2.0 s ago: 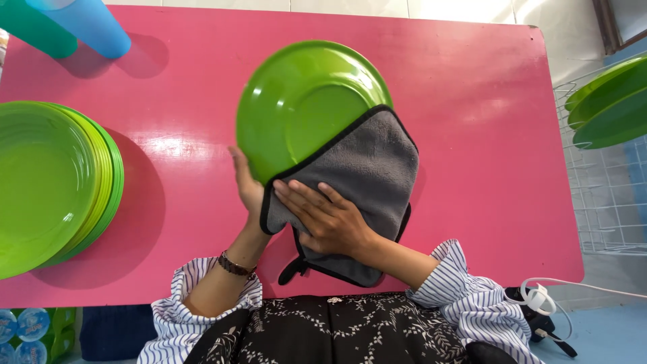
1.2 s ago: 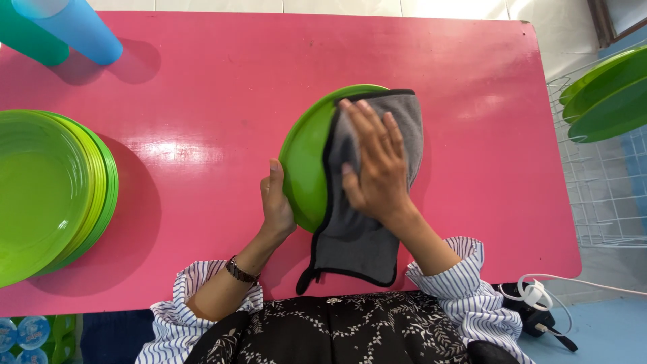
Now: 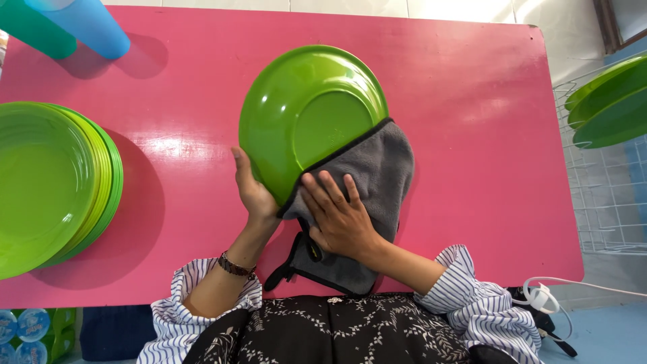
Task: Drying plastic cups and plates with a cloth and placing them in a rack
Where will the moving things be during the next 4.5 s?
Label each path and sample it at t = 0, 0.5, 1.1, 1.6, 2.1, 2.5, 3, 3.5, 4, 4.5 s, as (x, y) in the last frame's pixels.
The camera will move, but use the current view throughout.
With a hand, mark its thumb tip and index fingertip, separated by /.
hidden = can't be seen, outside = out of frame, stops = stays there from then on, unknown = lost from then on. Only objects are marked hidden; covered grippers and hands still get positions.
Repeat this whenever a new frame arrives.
green plastic plate: (313, 126) (337, 137) (337, 148) (325, 133) (329, 144) (330, 133) (319, 126) (338, 150) (331, 148) (331, 151)
grey and yellow cloth: (354, 202) (346, 178) (358, 181) (369, 198) (362, 173) (352, 169) (382, 194) (384, 176) (363, 159) (362, 159)
left hand: (234, 147)/(262, 132) (259, 169)/(288, 192) (266, 168)/(292, 190) (237, 145)/(276, 149) (253, 151)/(294, 165) (251, 141)/(287, 141) (225, 143)/(253, 132) (259, 150)/(294, 149) (266, 177)/(295, 187) (280, 172)/(290, 198)
right hand: (310, 221)/(298, 188) (309, 182)/(303, 129) (329, 158)/(332, 100) (381, 165)/(399, 129) (332, 155)/(341, 97) (299, 221)/(273, 184) (362, 244)/(355, 189) (371, 150)/(384, 98) (311, 203)/(289, 160) (309, 198)/(296, 153)

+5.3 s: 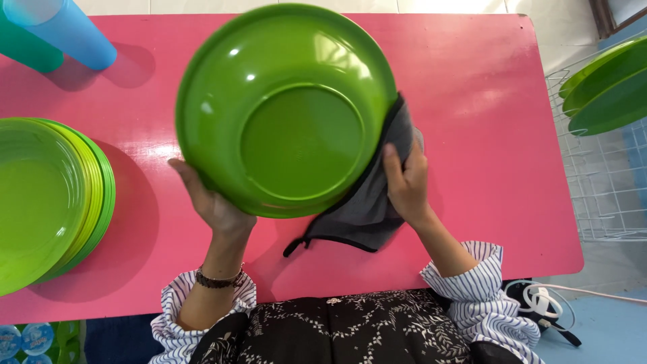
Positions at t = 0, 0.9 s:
green plastic plate: (287, 111) (367, 145)
grey and yellow cloth: (376, 192) (362, 241)
left hand: (169, 154)/(213, 129) (241, 180)/(275, 147)
right hand: (393, 144)/(390, 133) (441, 211)/(442, 188)

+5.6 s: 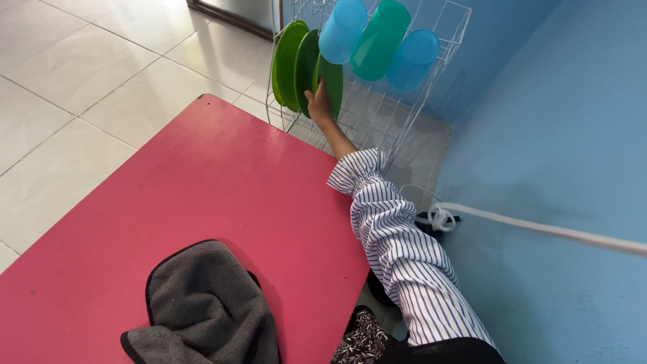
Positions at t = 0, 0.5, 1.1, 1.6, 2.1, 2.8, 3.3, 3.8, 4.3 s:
grey and yellow cloth: (204, 308) (204, 308) (220, 329) (220, 331) (220, 331) (220, 331) (225, 353) (248, 333) (255, 295)
blue plastic cup: hidden hidden outside outside outside outside outside outside (140, 321)
right hand: (305, 89)/(320, 73) (265, 144)/(280, 113) (228, 360)/(190, 344) outside/(205, 351) outside/(209, 349) outside/(213, 355) outside outside/(227, 330) (266, 286)/(270, 281)

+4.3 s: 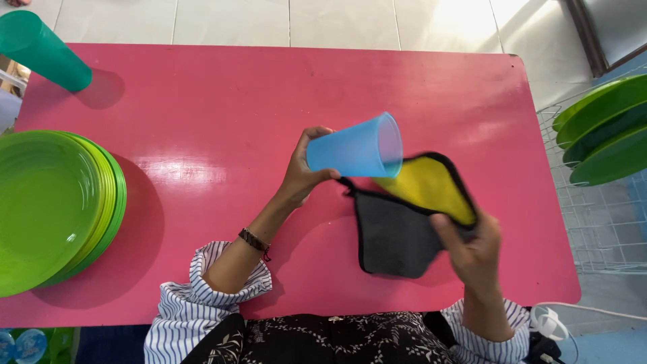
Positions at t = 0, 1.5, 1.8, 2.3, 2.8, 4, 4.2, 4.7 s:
grey and yellow cloth: (412, 214) (375, 218) (388, 215) (381, 217) (373, 208) (383, 188) (393, 197) (393, 190)
blue plastic cup: (357, 149) (336, 162) (337, 167) (329, 164) (292, 142) (325, 165) (332, 177) (334, 176)
left hand: (338, 173)/(325, 129) (319, 136)/(327, 131) (329, 148)/(332, 138) (318, 142)/(325, 135) (266, 117)/(290, 116) (329, 151)/(327, 146) (335, 151)/(337, 140) (337, 151)/(336, 145)
right hand: (438, 219)/(444, 219) (347, 213)/(337, 203) (341, 213)/(335, 209) (338, 216)/(335, 219) (362, 217)/(363, 197) (350, 210)/(343, 211) (368, 204)/(365, 195) (375, 193)/(370, 192)

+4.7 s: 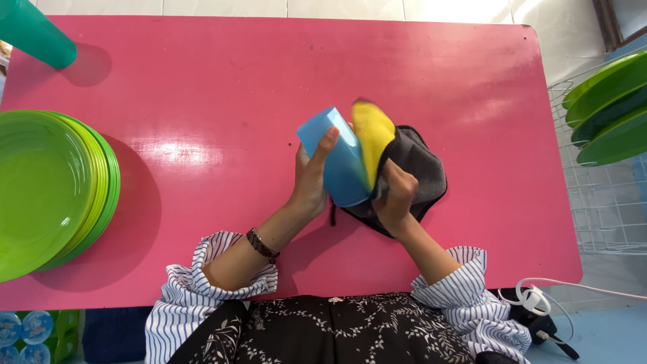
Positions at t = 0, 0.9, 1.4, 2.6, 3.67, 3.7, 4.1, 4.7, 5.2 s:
grey and yellow cloth: (396, 172) (399, 175) (398, 174) (377, 168) (387, 163) (387, 165) (384, 165) (381, 171) (382, 174)
blue plastic cup: (336, 157) (351, 156) (354, 158) (321, 148) (342, 170) (338, 167) (345, 170) (345, 151) (340, 148)
left hand: (339, 130)/(338, 124) (350, 138)/(343, 134) (350, 145)/(345, 132) (323, 139)/(327, 133) (337, 129)/(348, 128) (332, 126)/(343, 124) (354, 144)/(355, 124) (360, 177)/(350, 123) (353, 174)/(343, 123)
right hand: (378, 175)/(372, 174) (386, 168)/(386, 180) (383, 168)/(393, 181) (356, 194)/(349, 199) (363, 198)/(367, 162) (361, 203)/(370, 155) (368, 206)/(384, 151) (397, 195)/(382, 152) (388, 194)/(377, 165)

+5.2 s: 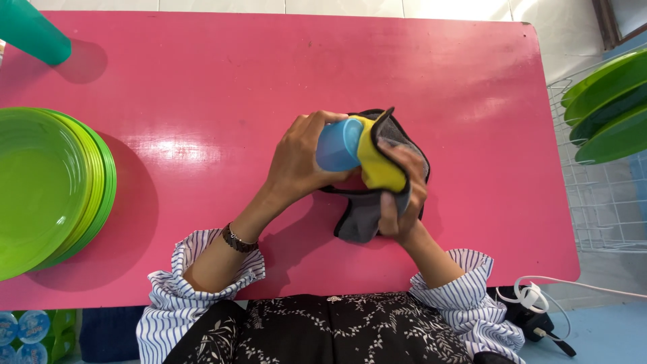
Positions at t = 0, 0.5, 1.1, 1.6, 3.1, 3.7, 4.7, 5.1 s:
grey and yellow cloth: (382, 172) (381, 173) (382, 170) (371, 174) (389, 182) (361, 208) (370, 198) (387, 187)
blue plastic cup: (340, 146) (330, 147) (335, 159) (300, 130) (326, 134) (313, 131) (336, 140) (333, 143)
left hand: (352, 172)/(342, 120) (349, 146)/(335, 110) (341, 125)/(340, 130) (268, 101)/(295, 105) (330, 127)/(326, 126) (319, 118)/(309, 119) (345, 142)/(333, 126) (343, 140)/(332, 136)
right hand: (387, 192)/(376, 163) (375, 192)/(372, 187) (355, 196)/(348, 192) (324, 230)/(319, 187) (350, 189)/(332, 184) (333, 193)/(323, 175) (348, 180)/(336, 166) (348, 200)/(339, 201)

